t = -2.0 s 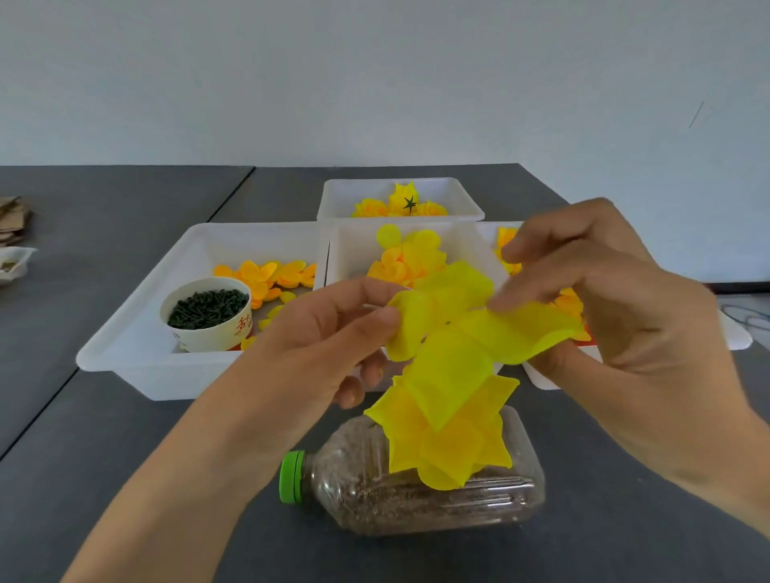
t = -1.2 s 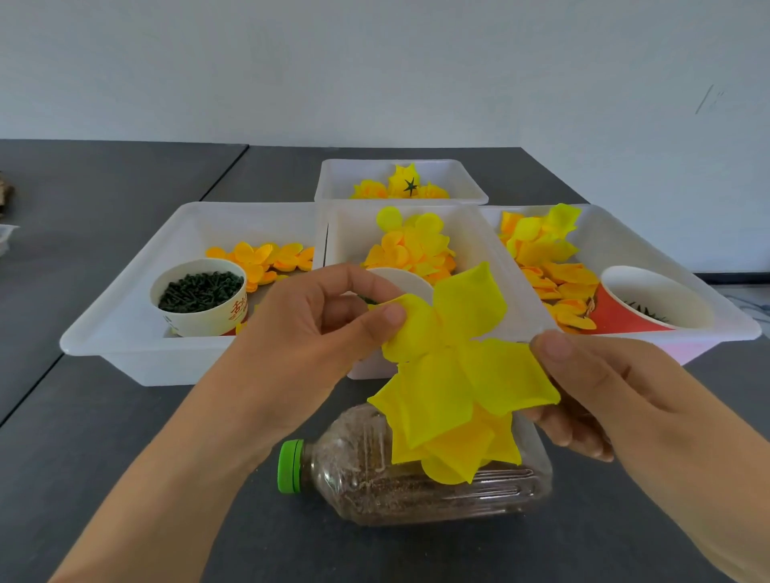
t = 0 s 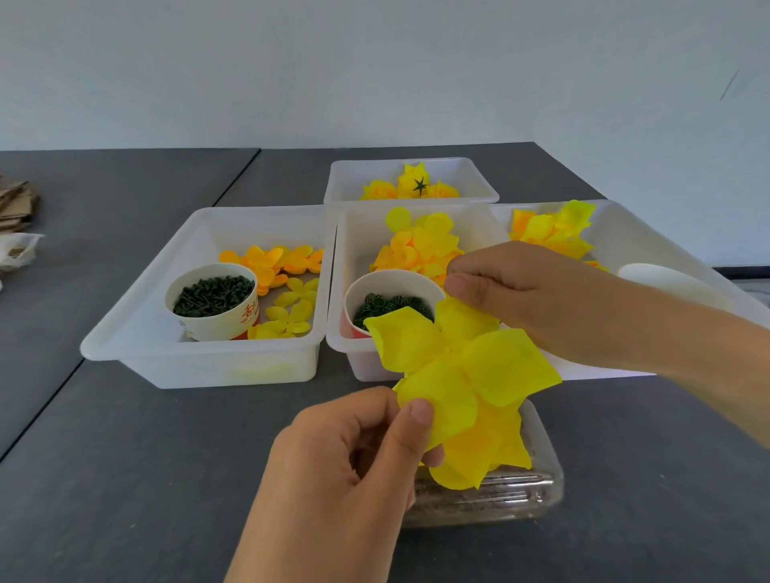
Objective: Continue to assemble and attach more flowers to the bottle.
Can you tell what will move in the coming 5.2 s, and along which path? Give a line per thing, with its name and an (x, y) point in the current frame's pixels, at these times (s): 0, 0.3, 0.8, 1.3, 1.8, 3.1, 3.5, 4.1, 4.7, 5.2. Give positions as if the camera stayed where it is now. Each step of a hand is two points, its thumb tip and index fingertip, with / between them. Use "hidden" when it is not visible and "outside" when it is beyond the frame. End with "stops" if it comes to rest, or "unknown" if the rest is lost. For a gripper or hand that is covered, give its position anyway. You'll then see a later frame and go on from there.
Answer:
yellow four-petal fabric layer: (457, 358) (461, 360) (461, 360) (457, 358) (456, 373) (455, 405) stops
green star-shaped plastic calyx: hidden hidden hidden hidden hidden hidden hidden (646, 284) (500, 283) (463, 356)
left hand: (445, 411)/(437, 466) (458, 409)/(447, 463) (458, 400)/(445, 462) (438, 414)/(444, 469) (441, 421)/(441, 476) unknown
right hand: (438, 276)/(485, 307) (453, 275)/(486, 307) (456, 249)/(498, 303) (452, 257)/(486, 299) (446, 286)/(471, 320) (509, 256)/(493, 295) (645, 265)/(652, 274) (633, 298)/(631, 294) (476, 278)/(507, 315) (458, 334)/(470, 333)

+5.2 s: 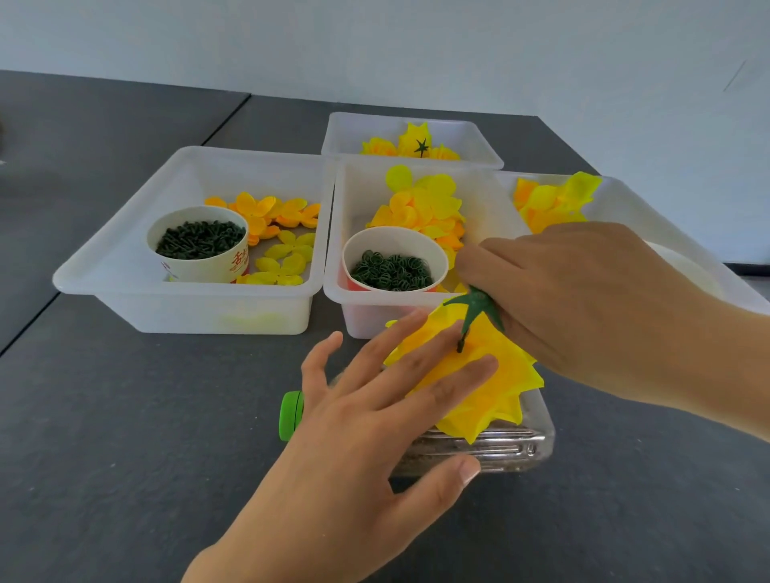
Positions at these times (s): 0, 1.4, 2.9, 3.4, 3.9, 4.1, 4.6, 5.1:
yellow-orange fabric rose: (472, 375) (456, 377) hidden hidden (651, 560) outside outside (659, 567)
green star-shaped plastic calyx: (478, 305) (459, 347) hidden hidden hidden hidden hidden hidden
left hand: (481, 448)/(495, 350) (448, 435)/(489, 432) unknown
right hand: (476, 282)/(486, 283) (436, 347)/(461, 343) unknown

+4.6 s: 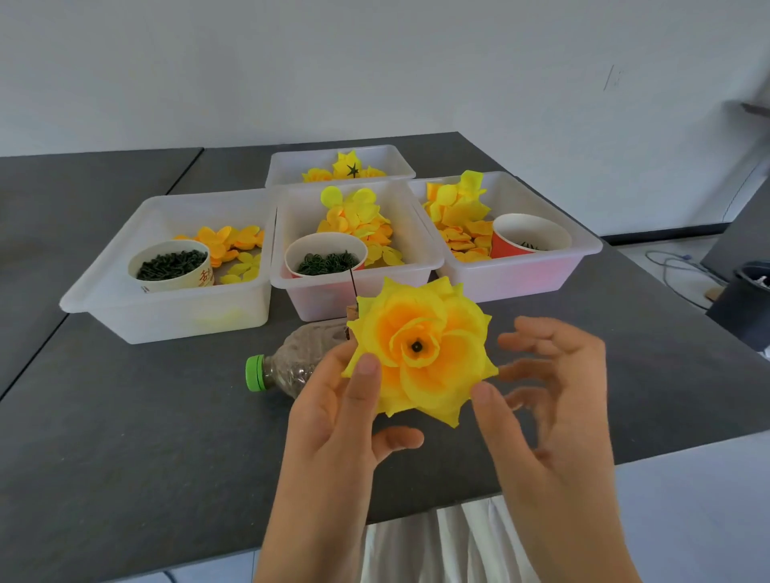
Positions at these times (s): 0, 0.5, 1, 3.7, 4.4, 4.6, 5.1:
yellow-orange fabric rose: (419, 350) (422, 348) (415, 337) (382, 191) (379, 189) (375, 194) (369, 190)
left hand: (375, 357)/(397, 325) (405, 382)/(404, 350) (399, 381)/(403, 340) (397, 253)/(347, 186) (377, 228)/(346, 177) (369, 228)/(341, 179) (348, 217)/(347, 169)
right hand: (471, 388)/(507, 330) (448, 358)/(465, 355) (506, 358)/(507, 344) (376, 185)/(399, 161) (385, 155)/(369, 145) (387, 173)/(366, 165) (379, 163)/(378, 152)

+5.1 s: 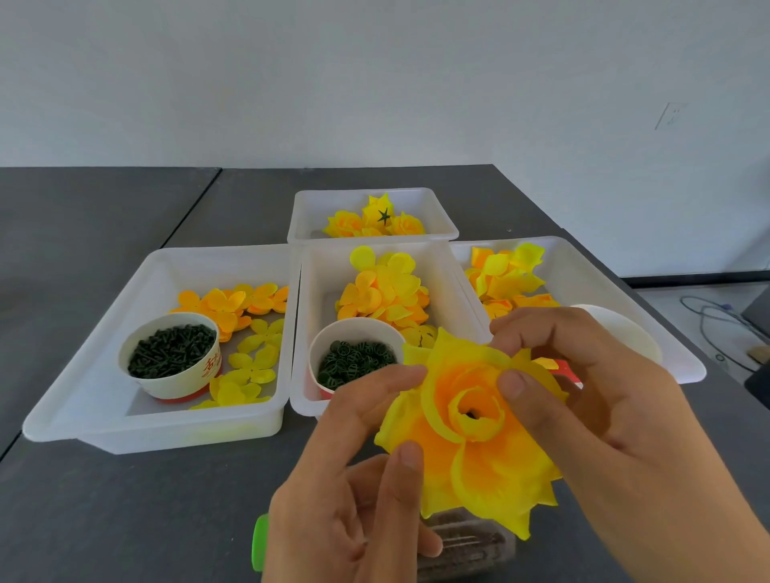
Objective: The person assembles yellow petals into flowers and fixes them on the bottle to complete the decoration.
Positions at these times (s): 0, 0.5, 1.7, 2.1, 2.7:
yellow-orange fabric rose: (473, 427) (464, 415) hidden (455, 387) (486, 405)
left hand: (430, 449)/(440, 390) (410, 433)/(426, 370) unknown
right hand: (493, 385)/(484, 350) (484, 413)/(488, 375) (531, 415)/(556, 425) (512, 498)/(550, 373) (526, 420)/(506, 351)

